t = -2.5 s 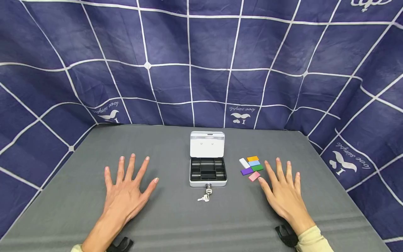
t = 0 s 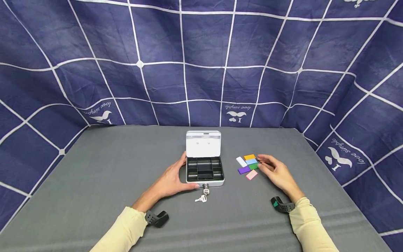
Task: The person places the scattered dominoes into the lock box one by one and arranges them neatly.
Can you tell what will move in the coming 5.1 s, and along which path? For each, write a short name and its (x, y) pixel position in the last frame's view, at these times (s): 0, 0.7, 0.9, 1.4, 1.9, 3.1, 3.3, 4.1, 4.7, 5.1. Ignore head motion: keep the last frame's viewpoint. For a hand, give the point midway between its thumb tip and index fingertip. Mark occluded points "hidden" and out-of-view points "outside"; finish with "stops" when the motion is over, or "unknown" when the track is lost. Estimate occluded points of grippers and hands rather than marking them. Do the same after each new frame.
green domino: (254, 167) (254, 166) (254, 166) (254, 166) (254, 166) (253, 166) (253, 165) (253, 162) (249, 158) (245, 156)
right hand: (258, 162) (256, 167) (256, 167) (256, 168) (255, 168) (255, 168) (255, 168) (254, 163) (251, 161) (246, 158)

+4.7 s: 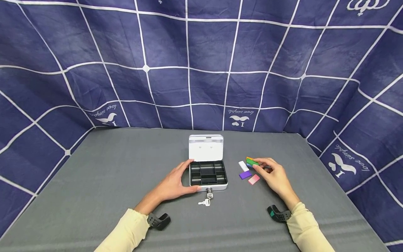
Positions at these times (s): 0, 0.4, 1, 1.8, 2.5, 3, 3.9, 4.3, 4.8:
green domino: (252, 162) (248, 160) (243, 156) (231, 153) (219, 156) (213, 159) (208, 162) (208, 163) (207, 166)
right hand: (253, 165) (249, 162) (243, 158) (231, 155) (218, 158) (211, 162) (206, 164) stops

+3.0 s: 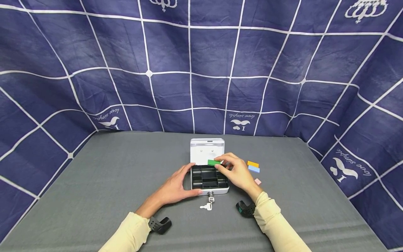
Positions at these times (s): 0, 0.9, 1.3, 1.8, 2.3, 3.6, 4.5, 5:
green domino: (214, 162) (210, 165) (209, 167) (208, 169) (209, 169) (208, 172) (208, 175) (209, 176)
right hand: (212, 165) (208, 168) (208, 170) stops

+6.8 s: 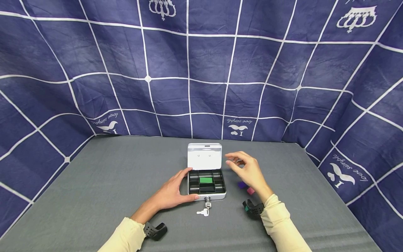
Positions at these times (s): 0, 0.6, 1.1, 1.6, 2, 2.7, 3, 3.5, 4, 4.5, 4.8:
right hand: (225, 161) (234, 158) (240, 158) (246, 158) (248, 160) (252, 163) (255, 164) (256, 167) (255, 171) stops

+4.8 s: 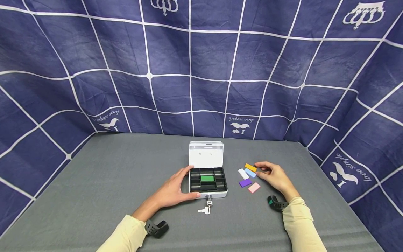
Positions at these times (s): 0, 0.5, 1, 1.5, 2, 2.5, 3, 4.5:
orange domino: (251, 167) (250, 167) (249, 166) (249, 166) (251, 162) (248, 162) (247, 160) (239, 158)
right hand: (255, 170) (254, 171) (253, 170) (252, 169) (254, 166) (252, 166) (249, 163) (240, 161)

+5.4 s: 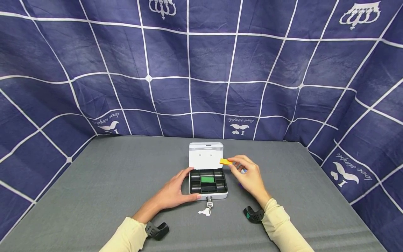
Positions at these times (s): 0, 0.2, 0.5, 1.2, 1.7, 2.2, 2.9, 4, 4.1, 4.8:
orange domino: (226, 162) (223, 163) (220, 165) (215, 169) (212, 172) (210, 173) (208, 174) stops
right hand: (228, 165) (225, 166) (221, 167) (215, 172) (212, 174) (211, 175) stops

